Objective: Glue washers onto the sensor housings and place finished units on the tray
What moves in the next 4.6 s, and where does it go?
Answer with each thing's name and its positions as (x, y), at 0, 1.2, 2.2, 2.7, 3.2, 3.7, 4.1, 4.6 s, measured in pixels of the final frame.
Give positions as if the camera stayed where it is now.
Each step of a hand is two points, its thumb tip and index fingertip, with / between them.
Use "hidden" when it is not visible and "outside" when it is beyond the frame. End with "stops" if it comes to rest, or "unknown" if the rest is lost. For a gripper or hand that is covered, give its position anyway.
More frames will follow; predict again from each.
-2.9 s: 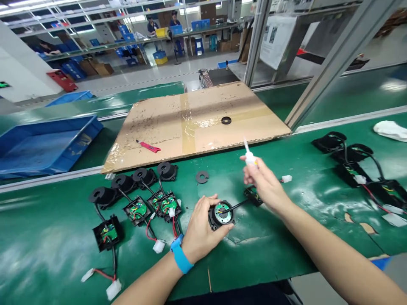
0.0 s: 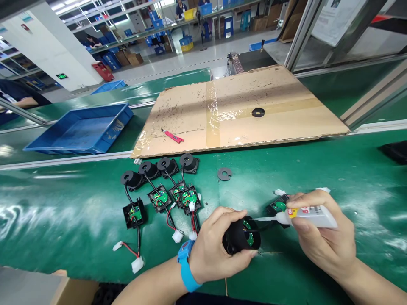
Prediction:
white glue bottle with long nozzle: (304, 217) (302, 218) (302, 219) (302, 220) (305, 216) (302, 170) (268, 123) (264, 123)
black sensor housing with wired circuit box: (243, 236) (239, 232) (239, 234) (239, 234) (239, 232) (242, 224) stops
left hand: (252, 250)/(249, 214) (247, 240)/(245, 209) (246, 242)/(244, 210) (245, 242)/(244, 212) (246, 239)/(245, 212) (254, 239)/(245, 209) (237, 213)/(231, 189) (232, 185)/(233, 171)
right hand: (292, 215)/(289, 209) (295, 214)/(290, 212) (297, 217)/(290, 213) (298, 217)/(291, 215) (309, 210)/(297, 210) (305, 165)/(293, 163) (258, 128)/(264, 122) (272, 210)/(265, 198)

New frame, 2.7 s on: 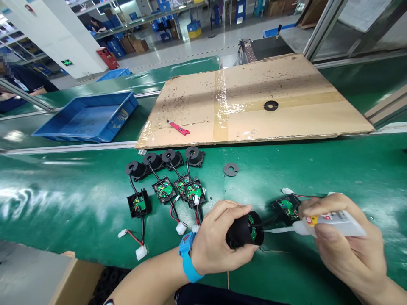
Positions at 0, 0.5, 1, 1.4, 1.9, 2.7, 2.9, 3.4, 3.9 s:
white glue bottle with long nozzle: (321, 224) (326, 220) (321, 170) (283, 116) (278, 117) stops
black sensor housing with wired circuit box: (246, 231) (246, 230) (248, 221) (249, 220) (249, 220) (256, 220) (255, 220) (255, 218) (250, 219)
dark gray slotted foam washer: (231, 169) (231, 169) (231, 169) (231, 169) (237, 171) (259, 218) (257, 219) (259, 218) (253, 216)
left hand: (252, 240)/(254, 210) (253, 237)/(254, 210) (260, 238)/(252, 206) (245, 210)/(239, 185) (238, 181)/(240, 166) (264, 241)/(262, 208) (256, 242)/(260, 208) (266, 234)/(260, 208) (263, 259)/(259, 210)
right hand: (316, 221)/(307, 217) (332, 214)/(315, 213) (326, 164)/(310, 161) (271, 121)/(278, 116) (283, 209)/(275, 197) (283, 218)/(276, 221) (282, 219)/(275, 222) (272, 235)/(258, 227) (271, 232)/(261, 229)

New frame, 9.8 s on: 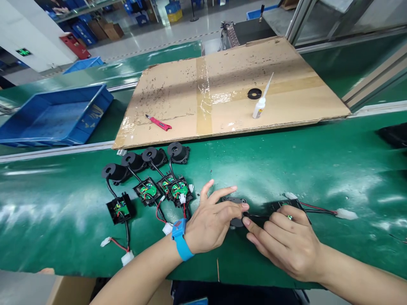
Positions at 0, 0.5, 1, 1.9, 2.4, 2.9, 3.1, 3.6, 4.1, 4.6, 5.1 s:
black sensor housing with wired circuit box: (237, 214) (238, 214) (238, 214) (237, 214) (233, 200) (240, 209) (236, 214) (236, 210) (239, 208) stops
dark gray slotted foam washer: (237, 218) (238, 218) (237, 218) (236, 218) (238, 212) (239, 207) (237, 215) (235, 210) stops
right hand: (251, 229)/(247, 223) (254, 238)/(251, 232) (252, 228)/(247, 221) (252, 227)/(247, 224) (237, 213)/(240, 211) (244, 230)/(249, 224) (257, 232)/(246, 222) (262, 231)/(246, 219) (259, 233)/(245, 219) stops

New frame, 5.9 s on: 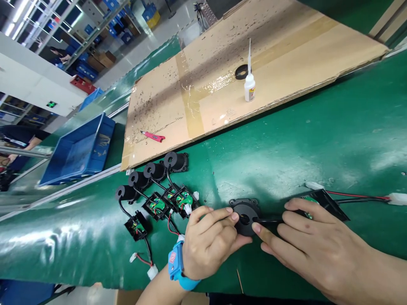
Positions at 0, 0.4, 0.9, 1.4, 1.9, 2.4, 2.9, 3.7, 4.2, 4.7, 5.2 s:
left hand: (249, 234)/(238, 232) (250, 238)/(234, 229) (227, 215)/(228, 206) (236, 216)/(232, 207) (251, 248)/(241, 227) (262, 260)/(252, 235) (258, 249)/(252, 235) (251, 233)/(253, 228) (257, 234)/(255, 227) (258, 231)/(259, 233) (258, 234)/(261, 232)
right hand: (276, 244)/(256, 230) (277, 244)/(256, 231) (274, 243)/(256, 231) (269, 240)/(258, 231) (268, 242)/(256, 228) (271, 241)/(257, 228) (278, 271)/(271, 259) outside unknown

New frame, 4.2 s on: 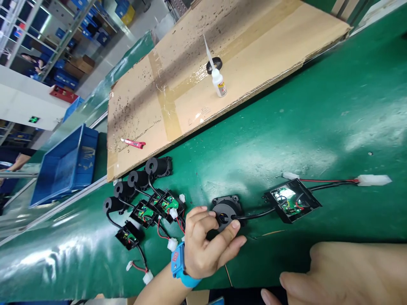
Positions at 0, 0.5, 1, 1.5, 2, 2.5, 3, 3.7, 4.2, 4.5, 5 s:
black sensor housing with wired circuit box: (226, 213) (227, 212) (226, 212) (226, 215) (225, 215) (226, 215) (227, 215) (234, 246) (212, 203) (192, 186) (165, 156)
dark gray slotted foam washer: (224, 218) (225, 214) (224, 215) (225, 217) (224, 217) (224, 218) (224, 218) (227, 231) (208, 199) (188, 182) hidden
left hand: (236, 232)/(234, 226) (237, 229)/(238, 231) (237, 233)/(240, 230) (236, 227)/(236, 227) (231, 223)/(232, 232) (233, 229)/(223, 221) (234, 227)/(221, 222) (235, 246)/(223, 234) (217, 215)/(215, 205) (190, 191)/(194, 174) (154, 164)/(167, 144)

